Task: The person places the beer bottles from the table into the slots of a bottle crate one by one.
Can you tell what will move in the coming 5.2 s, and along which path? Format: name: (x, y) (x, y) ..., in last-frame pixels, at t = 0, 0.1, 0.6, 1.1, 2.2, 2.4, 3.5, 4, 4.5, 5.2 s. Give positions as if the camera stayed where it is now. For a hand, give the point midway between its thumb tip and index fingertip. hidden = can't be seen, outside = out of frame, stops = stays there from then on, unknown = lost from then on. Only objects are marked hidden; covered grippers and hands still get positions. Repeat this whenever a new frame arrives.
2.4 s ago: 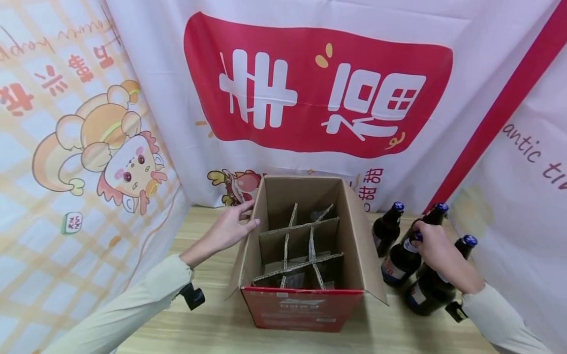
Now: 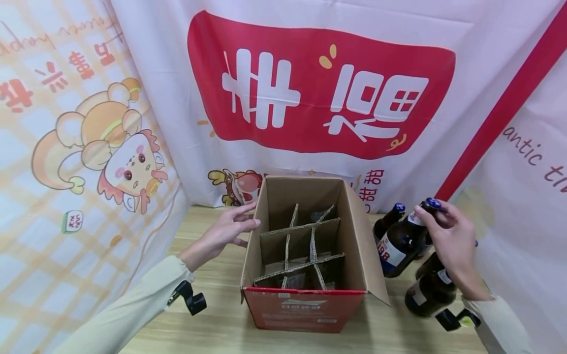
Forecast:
brown beer bottle with blue cap: (403, 240) (405, 236) (412, 214) (367, 197) (284, 188) (281, 187) (271, 212) (269, 219) (275, 218) (275, 218)
right hand: (415, 206) (419, 201) (432, 173) (385, 145) (285, 150) (282, 150) (272, 199) (269, 205) (280, 191) (335, 171)

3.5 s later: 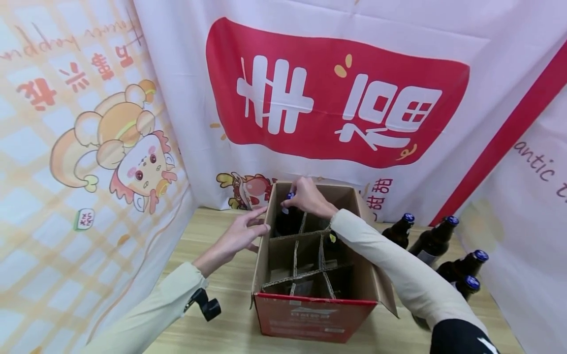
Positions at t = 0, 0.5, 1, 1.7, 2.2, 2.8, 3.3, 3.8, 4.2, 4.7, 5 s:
right hand: (283, 204) (279, 210) (291, 196) (347, 178) (379, 193) (403, 211) (396, 217) (393, 217) (390, 217) stops

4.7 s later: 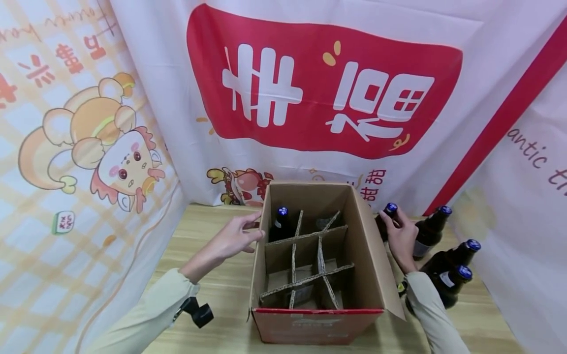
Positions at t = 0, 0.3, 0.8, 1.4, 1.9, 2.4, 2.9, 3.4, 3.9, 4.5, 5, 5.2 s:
brown beer bottle with blue cap: (384, 224) (383, 222) (387, 214) (388, 211) (397, 195) (371, 197) (332, 199) (318, 199) (314, 208) (311, 221) stops
right hand: (380, 209) (379, 208) (388, 193) (393, 175) (413, 155) (391, 145) (339, 154) (324, 157) (308, 185) (307, 210) (307, 214) (308, 204)

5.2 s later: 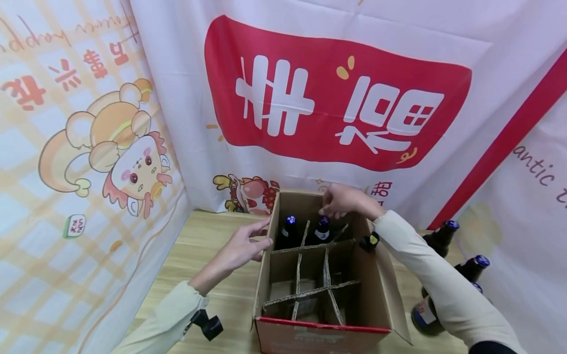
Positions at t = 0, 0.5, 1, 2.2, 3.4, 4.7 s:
brown beer bottle with blue cap: (432, 314) (432, 314) (432, 314) (442, 303) (406, 254) (411, 258)
right hand: (317, 213) (327, 200) (352, 200) (453, 285) (409, 233) (418, 233)

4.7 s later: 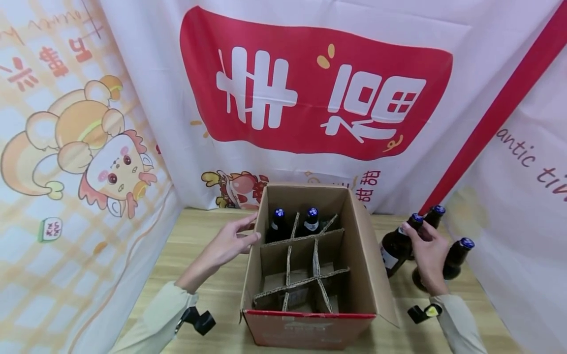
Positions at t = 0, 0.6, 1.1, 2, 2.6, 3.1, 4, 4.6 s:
brown beer bottle with blue cap: (397, 246) (410, 233) (419, 221) (368, 211) (325, 215) (301, 228) (276, 238) (273, 239)
right hand: (405, 221) (421, 200) (437, 181) (387, 158) (332, 168) (300, 186) (268, 197) (269, 192)

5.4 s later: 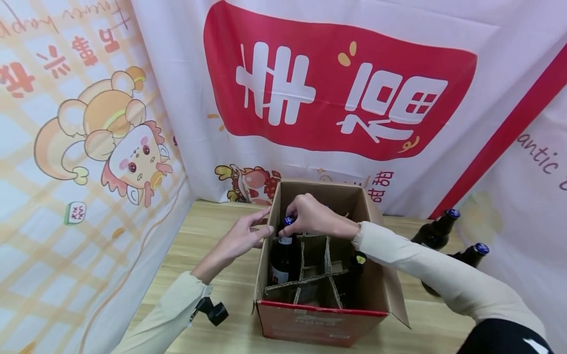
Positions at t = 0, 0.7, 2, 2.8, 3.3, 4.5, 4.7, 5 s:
brown beer bottle with blue cap: (284, 254) (287, 264) stops
brown beer bottle with blue cap: (435, 232) (435, 232) (435, 232) (435, 232) (437, 235) (429, 230) (421, 232) (416, 232)
right hand: (281, 231) (284, 250) (318, 214) (398, 184) (438, 197) (433, 206) (428, 207) (426, 203)

